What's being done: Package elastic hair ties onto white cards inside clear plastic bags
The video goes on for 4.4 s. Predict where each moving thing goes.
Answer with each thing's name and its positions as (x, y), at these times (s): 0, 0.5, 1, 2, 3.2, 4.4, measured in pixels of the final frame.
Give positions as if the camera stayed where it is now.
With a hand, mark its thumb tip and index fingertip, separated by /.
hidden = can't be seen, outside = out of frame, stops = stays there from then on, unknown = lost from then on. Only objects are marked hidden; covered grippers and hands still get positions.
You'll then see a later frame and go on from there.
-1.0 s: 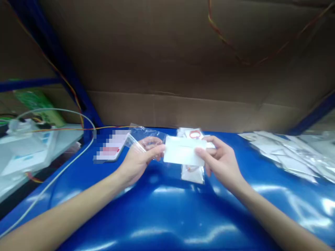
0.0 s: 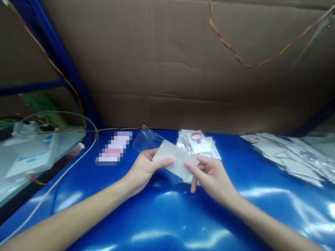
white card: (176, 160) (166, 159) (168, 157) (177, 155) (176, 157) (170, 156)
clear plastic bag: (156, 148) (160, 154) (170, 161) (178, 157) (178, 159) (170, 158)
left hand: (175, 158)/(174, 153) (177, 165)/(174, 158) (184, 177)/(182, 168) (176, 156)/(173, 175) (174, 157)/(170, 173) (173, 158)/(178, 162)
right hand: (184, 164)/(181, 169) (181, 174)/(184, 191) (179, 177)/(180, 185) (185, 166)/(179, 177) (183, 166)/(183, 177) (187, 175)/(179, 172)

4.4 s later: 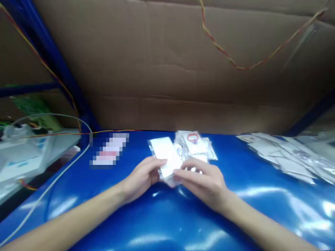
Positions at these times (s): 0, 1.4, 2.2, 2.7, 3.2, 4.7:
white card: (166, 158) (156, 148) (157, 150) stops
clear plastic bag: (166, 160) (156, 150) (157, 152) stops
black elastic hair tie: hidden (177, 151) (172, 161) (179, 170) hidden hidden
left hand: (168, 159)/(174, 163) (167, 161)/(166, 160) (167, 155)/(169, 155) (167, 153)/(168, 153) (166, 150)/(169, 154) (165, 150)/(168, 154)
right hand: (183, 176)/(174, 173) (172, 167)/(166, 161) (173, 175)/(164, 172) (174, 172)/(173, 170) (174, 174)/(170, 174) (175, 172)/(171, 169)

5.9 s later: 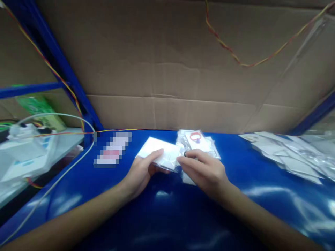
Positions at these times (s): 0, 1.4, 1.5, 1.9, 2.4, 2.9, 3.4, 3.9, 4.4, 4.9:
white card: (159, 153) (156, 210) (156, 209) (156, 204) (157, 204) (157, 205) (163, 192) (163, 191) (165, 194) (165, 195)
clear plastic bag: (161, 155) (157, 209) (157, 208) (157, 203) (157, 202) (157, 204) (163, 189) (164, 187) (166, 191) (166, 193)
black elastic hair tie: (188, 153) (183, 174) (182, 175) (181, 175) (178, 174) (177, 174) (178, 162) (179, 164) (173, 177) (174, 180)
left hand: (166, 150)/(166, 151) (165, 209)/(180, 195) (166, 206)/(181, 193) (171, 201)/(181, 194) (172, 188)/(178, 201) (172, 181)/(176, 212) (175, 164)/(183, 175) (175, 162)/(179, 173) (175, 164)/(181, 170) (177, 162)/(185, 181)
right hand: (185, 163)/(179, 160) (186, 192)/(178, 190) (186, 191)/(178, 190) (182, 189)/(179, 183) (181, 188)/(178, 187) (181, 188)/(175, 188) (183, 183)/(180, 168) (183, 176)/(185, 168) (176, 205)/(170, 190) (181, 185)/(181, 170)

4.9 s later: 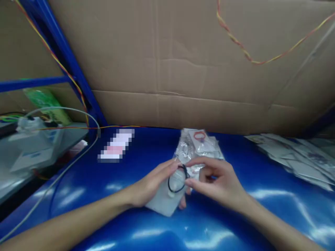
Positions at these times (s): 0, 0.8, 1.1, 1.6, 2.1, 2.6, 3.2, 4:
white card: (168, 194) (167, 197) (168, 196) (177, 185) (185, 183) (188, 196) (183, 186) (180, 180)
clear plastic bag: (169, 191) (168, 194) (170, 192) (178, 182) (185, 181) (188, 191) (183, 184) (180, 179)
black elastic hair tie: (177, 178) (172, 192) (173, 188) (176, 178) (182, 174) (184, 177) (182, 173) (181, 173)
left hand: (181, 161)/(188, 180) (183, 165)/(187, 178) (183, 165)/(185, 171) (178, 157)/(179, 166) (181, 162)/(182, 171) (181, 163)/(180, 159) (172, 160)/(180, 158) (177, 168)/(179, 164)
right hand: (185, 184)/(185, 168) (181, 198)/(178, 194) (184, 190)/(180, 187) (186, 183)/(196, 160) (189, 165)/(187, 161) (193, 162)/(188, 158) (197, 160)/(192, 159) (188, 171)/(188, 167)

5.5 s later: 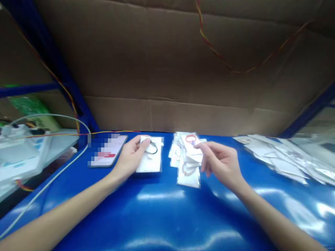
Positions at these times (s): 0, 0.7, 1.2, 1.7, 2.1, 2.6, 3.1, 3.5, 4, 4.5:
white card: (150, 155) (160, 154) hidden hidden hidden hidden hidden hidden hidden hidden
clear plastic bag: (150, 154) (161, 154) hidden hidden hidden hidden hidden hidden hidden hidden
black elastic hair tie: (151, 147) (160, 149) hidden hidden hidden hidden hidden hidden hidden hidden
bagged red hair tie with charm: (193, 144) (190, 145) (166, 147) (160, 149) (160, 145) stops
bagged pale pink hair tie: (189, 172) (189, 172) (189, 172) (189, 172) (192, 172) (182, 165) (174, 164) (174, 164) (174, 162) (173, 156)
bagged light blue hair tie: hidden hidden hidden (193, 148) (193, 144) (201, 147) (205, 159) (200, 167) (199, 168) (202, 160)
left hand: (152, 139)/(152, 142) (167, 161)/(166, 145) (169, 165)/(177, 155) (167, 164)/(171, 151) (180, 191)/(194, 179) (174, 182)/(183, 171) (169, 178)/(177, 155) (170, 176)/(171, 151) (170, 175)/(170, 149) (168, 166)/(168, 148)
right hand: (200, 147)/(194, 151) (189, 160)/(189, 141) (188, 160)/(182, 148) (193, 174)/(189, 146) (195, 156)/(189, 144) (208, 152)/(196, 146) (195, 175)/(193, 151) (189, 170)/(185, 150) (189, 164)/(187, 143) (193, 155)/(189, 142)

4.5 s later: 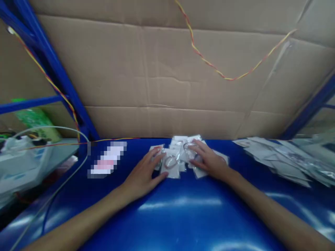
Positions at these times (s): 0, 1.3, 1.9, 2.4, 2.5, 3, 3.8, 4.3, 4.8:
bagged red hair tie with charm: (156, 151) (151, 146) stops
bagged pale pink hair tie: (171, 163) (172, 158) (171, 155) (165, 151) (166, 150) (174, 155) (176, 173) (174, 172) (172, 174)
bagged light blue hair tie: (199, 166) hidden hidden hidden hidden (205, 156) stops
bagged black hair tie: (187, 146) (184, 142) (185, 142) (188, 139) (191, 137) (190, 142) stops
bagged dark pink hair tie: (195, 139) (193, 139) (198, 139) (203, 142) (207, 145) stops
left hand: (166, 173)/(167, 154) (166, 170)/(168, 156) (167, 165)/(169, 156) (165, 160)/(165, 152) (166, 159)/(165, 151) (172, 170)/(160, 155) (170, 169)/(171, 168) (169, 171)/(164, 172) (172, 175)/(160, 174)
right hand: (191, 161)/(187, 148) (184, 173)/(179, 158) (187, 166)/(183, 149) (182, 170)/(178, 160) (183, 168)/(181, 157) (180, 165)/(182, 168) (181, 176)/(177, 174) (179, 172)/(180, 173) (182, 169)/(182, 173)

